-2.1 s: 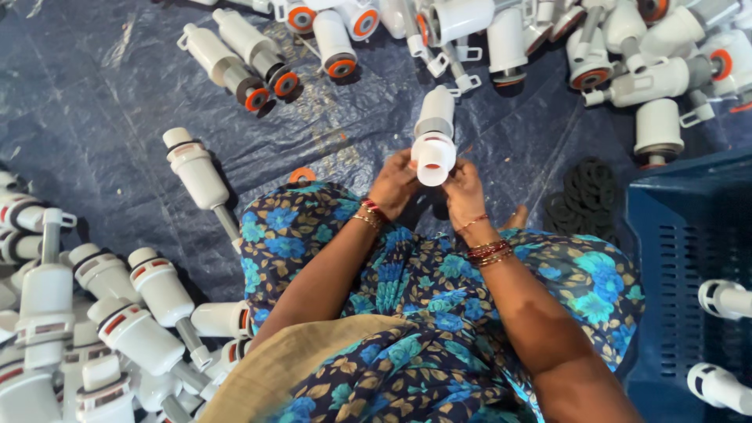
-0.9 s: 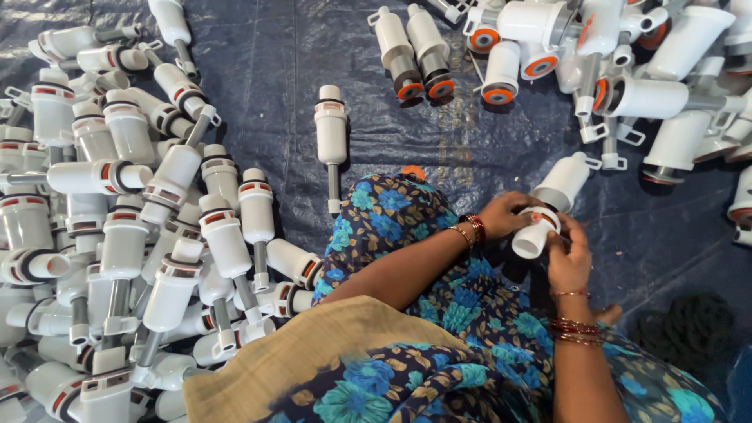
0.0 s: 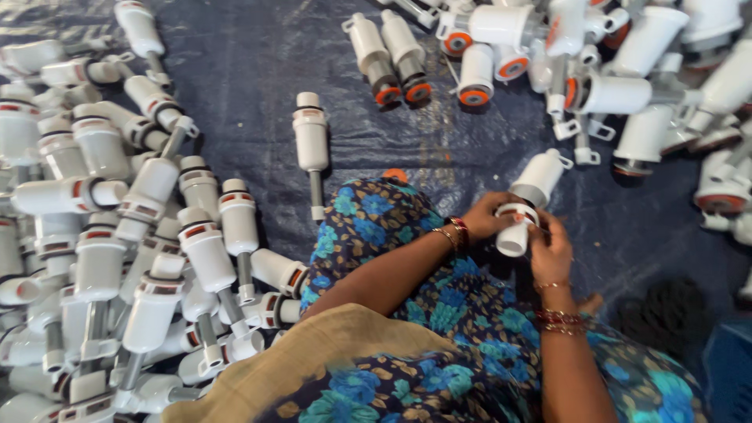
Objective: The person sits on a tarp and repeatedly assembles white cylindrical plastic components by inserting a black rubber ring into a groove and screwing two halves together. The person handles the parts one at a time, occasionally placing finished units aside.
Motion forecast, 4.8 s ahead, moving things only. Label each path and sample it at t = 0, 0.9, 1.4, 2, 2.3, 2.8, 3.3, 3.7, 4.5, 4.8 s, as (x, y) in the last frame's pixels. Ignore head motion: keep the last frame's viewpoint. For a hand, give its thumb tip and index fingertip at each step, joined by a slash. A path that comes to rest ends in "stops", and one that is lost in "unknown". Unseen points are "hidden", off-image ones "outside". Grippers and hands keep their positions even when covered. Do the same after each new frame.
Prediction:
white flush valve assembly with slotted cap: (530, 197) (523, 202) (522, 201) (527, 200) (527, 199) (521, 204) (518, 211) (526, 206) stops
left hand: (533, 215)/(537, 199) (514, 219)/(520, 208) (501, 212)/(506, 200) (502, 227)/(512, 209) (505, 230)/(514, 207) (500, 234)/(509, 214) (500, 240)/(508, 224) (514, 226)/(517, 209) (523, 236)/(527, 214) (524, 232)/(526, 212)
right hand: (529, 224)/(536, 211) (518, 231)/(524, 217) (518, 226)/(525, 212) (515, 236)/(528, 220) (515, 235)/(528, 219) (502, 234)/(521, 222) (497, 239)/(515, 229) (521, 236)/(531, 223) (518, 237)/(533, 228) (524, 236)/(536, 224)

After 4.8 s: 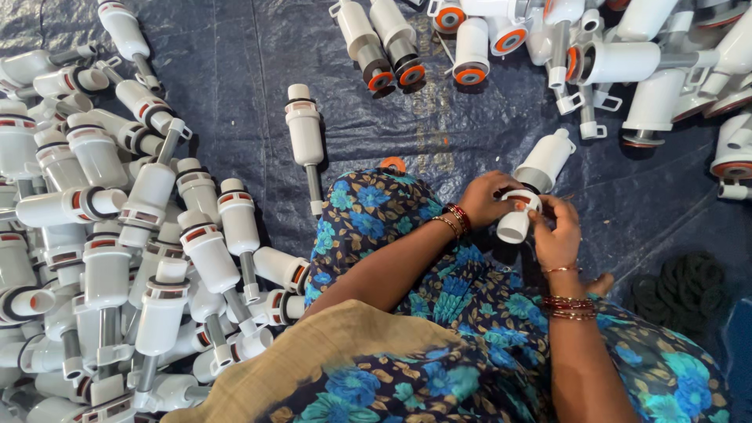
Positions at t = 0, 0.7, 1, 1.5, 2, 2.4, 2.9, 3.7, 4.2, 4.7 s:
white flush valve assembly with slotted cap: (535, 181) (532, 185) (540, 180) (532, 184) (534, 178) (530, 182) (532, 178) (524, 186) stops
left hand: (528, 207)/(530, 186) (526, 213)/(529, 194) (533, 197)/(530, 178) (517, 210)/(527, 198) (528, 200)/(526, 178) (525, 214)/(527, 194) (513, 203)/(517, 180) (499, 224)/(503, 215) (498, 218)/(504, 202) (493, 225)/(501, 213)
right hand: (529, 211)/(541, 198) (518, 214)/(531, 204) (542, 212)/(551, 198) (513, 217)/(529, 205) (530, 210)/(540, 197) (518, 214)/(531, 201) (530, 215)/(542, 198) (497, 225)/(512, 213) (505, 225)/(517, 209) (502, 229)/(513, 214)

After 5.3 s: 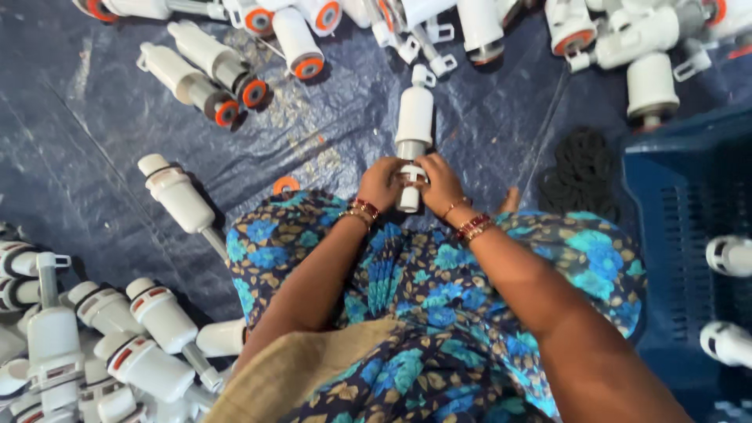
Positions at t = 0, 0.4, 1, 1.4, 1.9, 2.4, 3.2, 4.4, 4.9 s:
white flush valve assembly with slotted cap: (412, 139) (415, 138) (413, 144) (412, 145) (413, 142) (411, 232) (417, 251) (408, 194) (403, 152)
left hand: (404, 175)/(408, 159) (406, 182)/(411, 166) (404, 194)/(407, 177) (403, 197)/(405, 179) (406, 187)/(406, 167) (408, 263)/(404, 240) (414, 303)/(417, 274) (394, 238)/(397, 182) (321, 140)/(367, 128)
right hand: (410, 178)/(415, 157) (414, 185)/(421, 175) (417, 195)/(415, 183) (414, 197)/(415, 185) (412, 184)/(416, 170) (421, 262)/(424, 237) (422, 305)/(425, 278) (432, 231)/(438, 187) (426, 173)/(432, 145)

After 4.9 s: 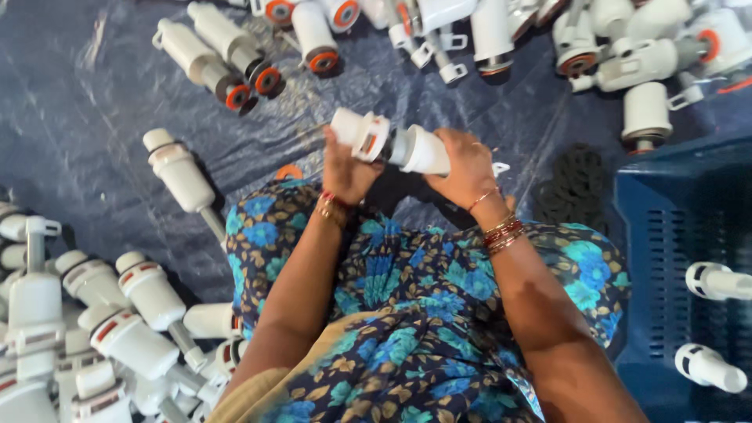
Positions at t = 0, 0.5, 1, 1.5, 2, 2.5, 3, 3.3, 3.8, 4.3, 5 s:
white flush valve assembly with slotted cap: (405, 147) (401, 159) (398, 164) (397, 166) (388, 170) (390, 177) (395, 192) (403, 200) (395, 176) (405, 156) (400, 196)
left hand: (322, 126)/(370, 118) (370, 138)/(383, 132) (370, 139)/(381, 134) (368, 144)/(378, 135) (386, 162)/(385, 142) (392, 158)/(384, 145) (392, 179)/(385, 157) (399, 177)/(392, 152) (407, 167)/(401, 144) (415, 142)/(394, 128) (418, 205)/(417, 180)
right hand: (427, 170)/(436, 142) (406, 182)/(410, 137) (400, 187)/(406, 143) (399, 188)/(405, 142) (387, 204)/(393, 151) (392, 212)/(398, 160) (396, 232)/(377, 181) (405, 241)/(374, 200) (391, 218)/(385, 172) (398, 179)/(423, 135) (390, 240)/(393, 172)

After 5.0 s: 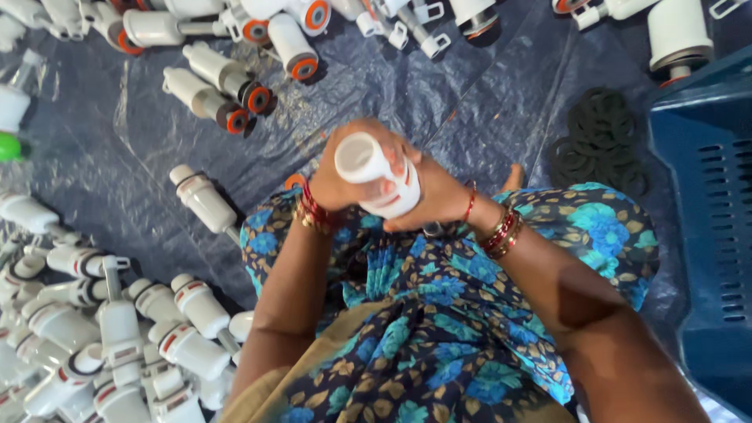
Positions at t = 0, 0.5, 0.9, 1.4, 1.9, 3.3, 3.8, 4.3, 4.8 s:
white flush valve assembly with slotted cap: (383, 181) (389, 143) (379, 181) (376, 153) (371, 198) (385, 162) (411, 135) (418, 121) (389, 130)
black rubber ring: hidden hidden hidden hidden hidden hidden (438, 118) (415, 123) (395, 132)
left hand: (392, 188)/(388, 162) (389, 127)/(371, 111) (389, 177)/(376, 151) (373, 134)/(358, 121) (391, 194)/(364, 177) (415, 167)/(387, 143) (400, 151)/(405, 111) (408, 133)/(411, 99) (393, 145)/(379, 107)
right hand: (390, 227)/(380, 156) (391, 172)/(410, 118) (385, 224)/(384, 148) (383, 179)/(405, 124) (375, 215)/(391, 161) (624, 91)/(640, 88) (432, 128)/(425, 109) (422, 133)/(423, 91) (410, 140)/(411, 107)

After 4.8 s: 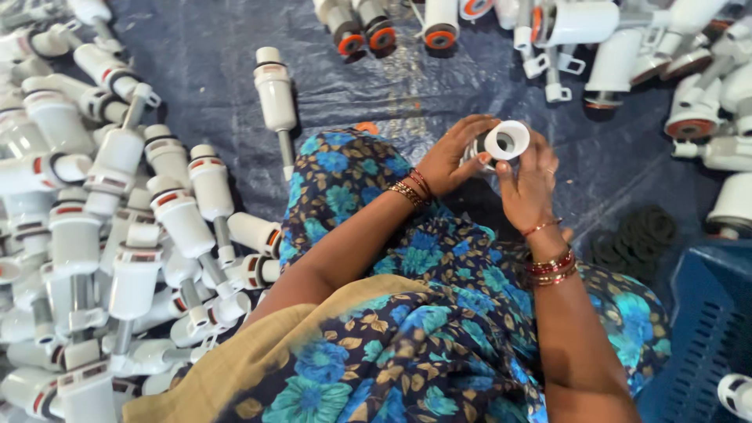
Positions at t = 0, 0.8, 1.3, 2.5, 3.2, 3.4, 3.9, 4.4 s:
white flush valve assembly with slotted cap: (503, 143) (63, 174) (63, 174) hidden hidden hidden hidden hidden
white valve body with orange seal: (338, 21) (338, 21) (331, 14) (469, 184) (490, 204) (497, 219) (509, 231) (530, 155)
white slotted plastic cap: (737, 395) (737, 395) (737, 395) outside (538, 283) (521, 288) (520, 288) (502, 230)
left hand: (489, 158)/(495, 119) (293, 70)/(246, 28) (361, 59)/(357, 45) (436, 176)/(439, 169) (477, 198)/(483, 185) (487, 232)/(501, 213) (497, 264)/(513, 238) (484, 216)/(501, 189)
right hand: (501, 162)/(515, 136) (503, 173)/(522, 151) (491, 185)/(506, 164) outside (518, 277)/(562, 265) (499, 279)/(548, 273) (490, 289)/(542, 286) (519, 240)/(543, 212)

